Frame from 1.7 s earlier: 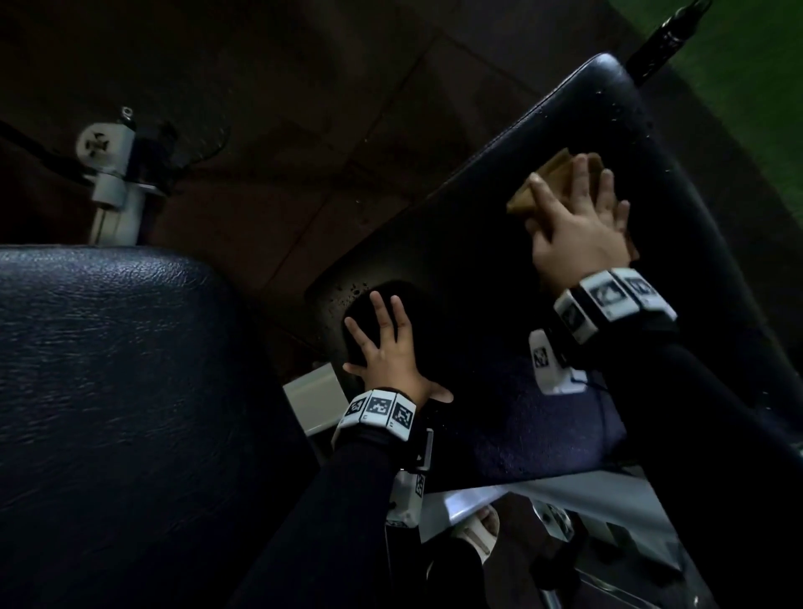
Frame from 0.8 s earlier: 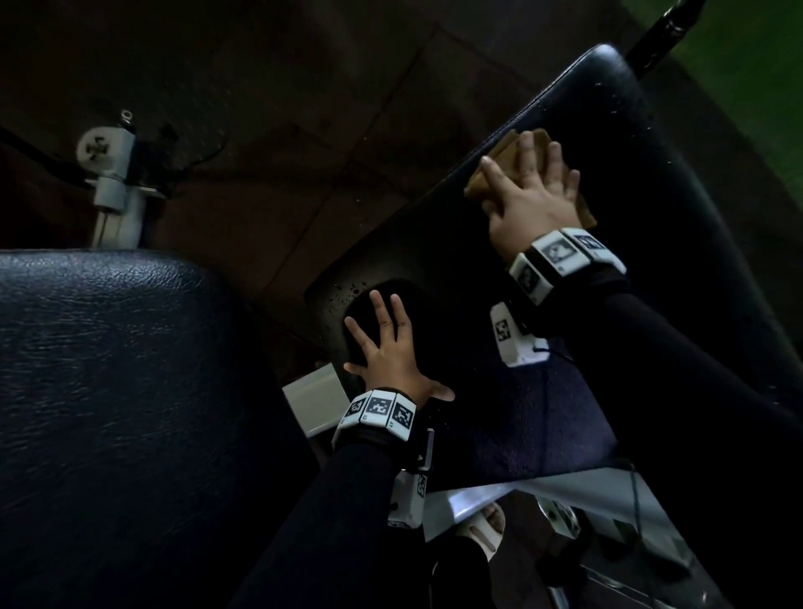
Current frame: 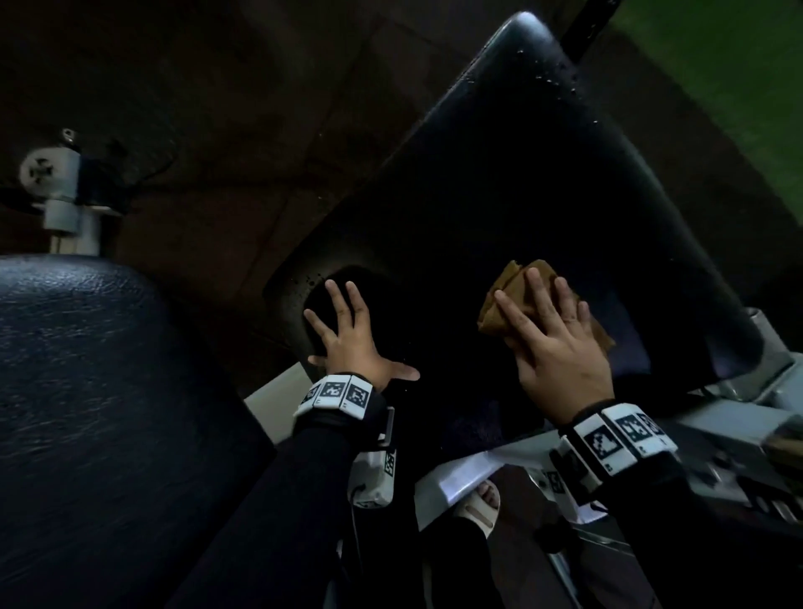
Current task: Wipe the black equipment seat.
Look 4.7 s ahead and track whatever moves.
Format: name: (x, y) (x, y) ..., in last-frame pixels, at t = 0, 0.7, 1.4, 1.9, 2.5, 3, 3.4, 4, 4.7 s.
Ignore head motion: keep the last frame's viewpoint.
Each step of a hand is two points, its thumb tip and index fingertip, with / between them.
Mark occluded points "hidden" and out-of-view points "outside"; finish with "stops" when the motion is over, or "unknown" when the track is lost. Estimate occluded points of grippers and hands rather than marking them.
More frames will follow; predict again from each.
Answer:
brown cleaning cloth: (529, 304) (645, 361) (682, 278) (702, 296) (703, 294) (658, 244) (609, 183) (620, 174) (582, 140)
right hand: (509, 344)/(504, 291) (594, 382)/(639, 343) (648, 278)/(686, 244) (704, 281)/(737, 258) (700, 277)/(730, 249) (656, 242)/(693, 204) (603, 180)/(630, 131) (622, 168)/(645, 124) (582, 131)/(610, 86)

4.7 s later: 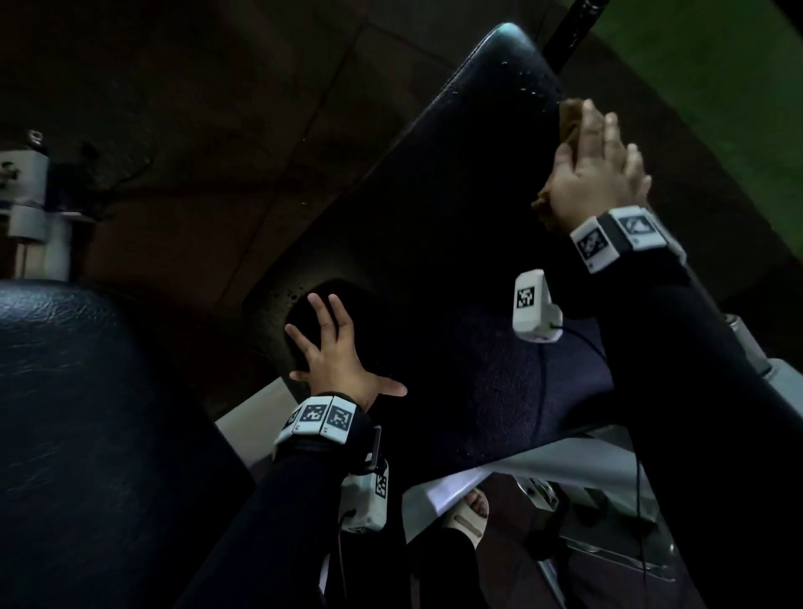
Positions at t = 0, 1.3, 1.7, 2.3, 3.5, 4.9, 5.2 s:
brown cleaning cloth: (567, 153) (495, 55) (528, 75) (456, 124) (498, 379) (400, 444) (438, 384)
left hand: (411, 392)/(336, 295) (411, 391)/(334, 293) (412, 391)/(334, 293) (411, 392)/(333, 294) (525, 411)/(477, 362) (434, 459)/(388, 444) (470, 404)/(426, 377)
right hand: (567, 144)/(594, 99) (466, 110)/(453, 59) (509, 114)/(511, 54) (470, 179)/(424, 138) (546, 360)/(594, 299) (540, 365)/(582, 297) (538, 363)/(582, 296)

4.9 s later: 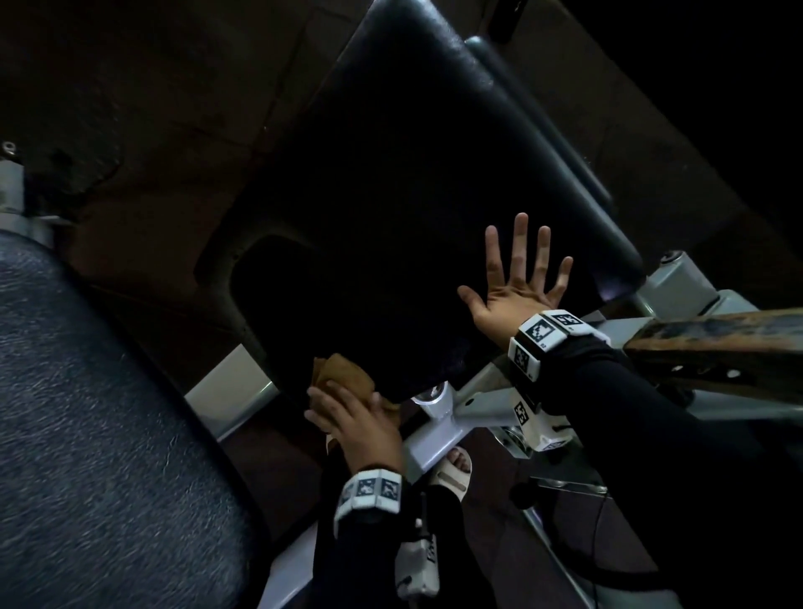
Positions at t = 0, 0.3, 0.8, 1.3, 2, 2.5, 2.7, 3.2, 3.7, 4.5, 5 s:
brown cleaning cloth: (346, 384) (371, 323) (365, 369) (281, 356) (331, 327) (278, 297) (325, 319) (270, 210) (284, 297) (258, 294) (206, 233)
left hand: (378, 394)/(336, 386) (402, 338)/(361, 318) (399, 388)/(363, 372) (305, 350)/(266, 359) (359, 344)/(318, 323) (307, 295)/(270, 291) (364, 328)/(316, 313) (297, 222)/(261, 194) (319, 299)/(280, 290) (292, 290)/(253, 290) (215, 229)/(205, 226)
right hand: (455, 293)/(484, 225) (454, 291)/(484, 224) (454, 292)/(483, 225) (392, 275)/(430, 192) (385, 278)/(429, 190) (384, 278)/(428, 190) (384, 277)/(429, 189) (384, 275)/(427, 192) (384, 276)/(429, 193) (383, 274)/(427, 189) (385, 259)/(433, 184)

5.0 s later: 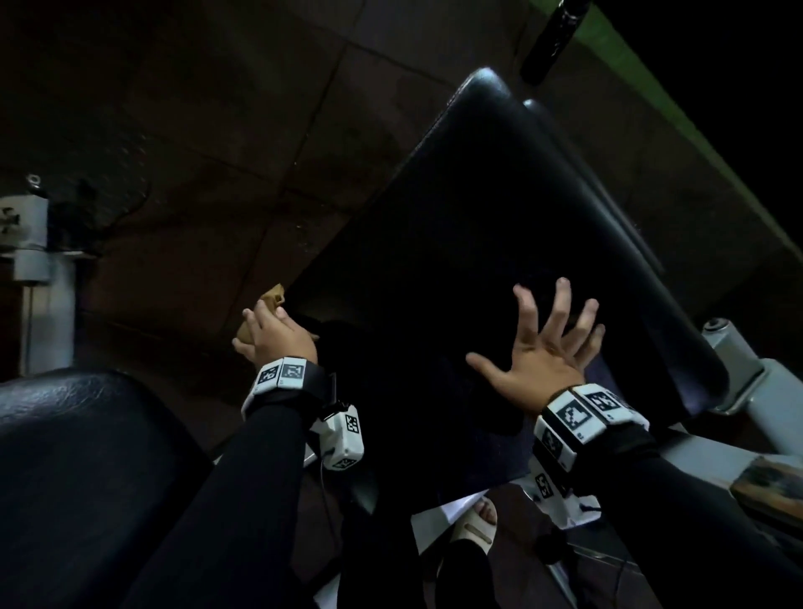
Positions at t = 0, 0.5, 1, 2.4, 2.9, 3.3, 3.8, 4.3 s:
brown cleaning cloth: (263, 311) (338, 232) (395, 151) (372, 187) (386, 177) (281, 297) (299, 273) (250, 329)
left hand: (275, 309)/(261, 301) (340, 238)/(333, 237) (394, 155)/(397, 144) (391, 195)/(381, 167) (404, 178)/(396, 151) (299, 280)/(295, 271) (322, 259)/(317, 247) (252, 328)/(243, 325)
right hand: (464, 361)/(516, 283) (454, 245)/(554, 170) (448, 237)/(547, 174) (448, 240)/(537, 168) (452, 245)/(522, 189) (456, 249)/(524, 206) (455, 246)/(528, 205) (456, 246)/(512, 217)

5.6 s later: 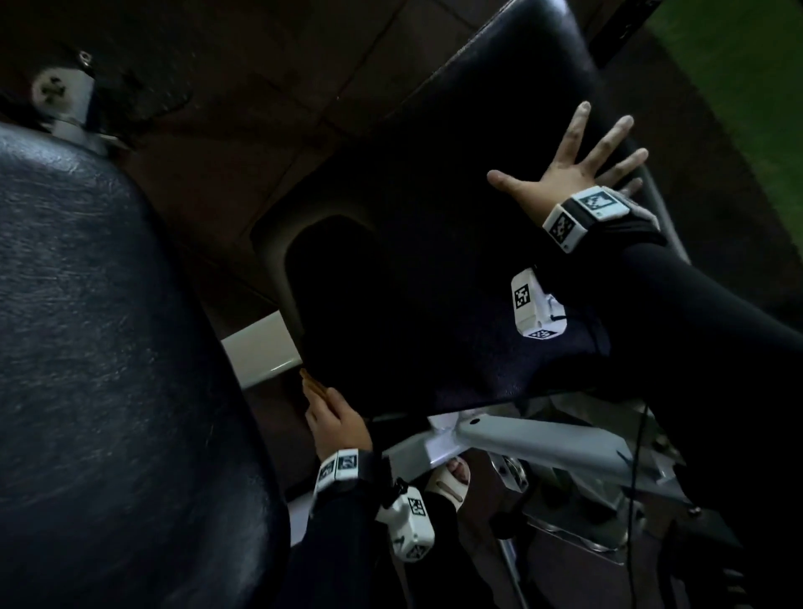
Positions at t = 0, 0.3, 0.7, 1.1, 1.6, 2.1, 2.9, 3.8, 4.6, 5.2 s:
brown cleaning cloth: (314, 385) (322, 389) (376, 305) (474, 300) (476, 290) (542, 331) (553, 395) (482, 409) (414, 425) (379, 433)
left hand: (330, 389)/(304, 381) (343, 404)/(311, 383) (409, 332)/(399, 296) (443, 287)/(427, 246) (375, 288)/(346, 234) (374, 287)/(345, 233) (377, 293)/(349, 234) (378, 336)/(351, 238) (380, 332)/(354, 227) (378, 332)/(353, 226)
right hand: (488, 172)/(585, 105) (530, 253)/(604, 195) (539, 308)/(606, 250) (550, 306)/(608, 260) (414, 305)/(450, 257) (495, 351)/(519, 296) (536, 397)/(572, 392) (489, 396)/(537, 403) (422, 403)/(458, 413) (401, 409)/(431, 412)

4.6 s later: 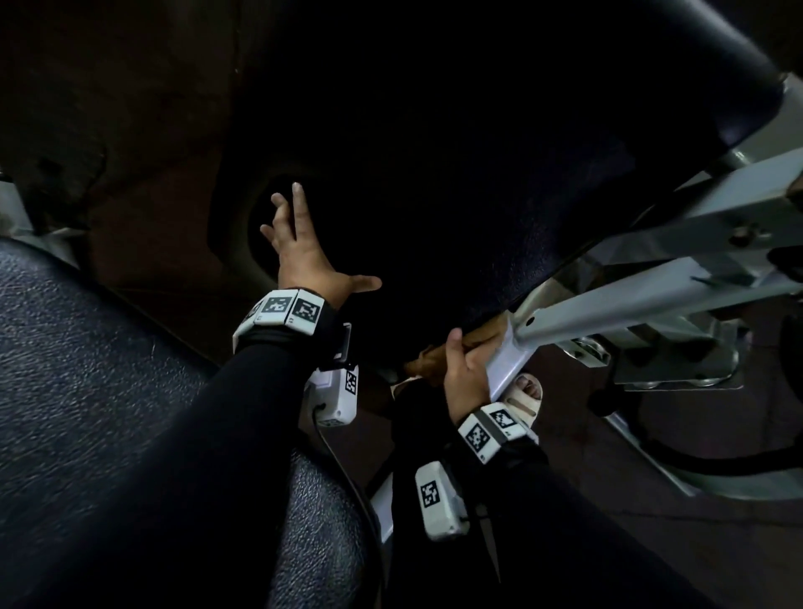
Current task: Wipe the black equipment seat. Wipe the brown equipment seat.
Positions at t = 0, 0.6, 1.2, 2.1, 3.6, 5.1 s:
brown cleaning cloth: (458, 350) (429, 374) (573, 275) outside hidden hidden
left hand: (376, 277)/(292, 182) (375, 278)/(291, 181) (376, 281)/(297, 190) (615, 387)/(607, 291) outside outside
right hand: (455, 326)/(498, 319) (438, 341)/(471, 330) (635, 207)/(620, 208) outside unknown

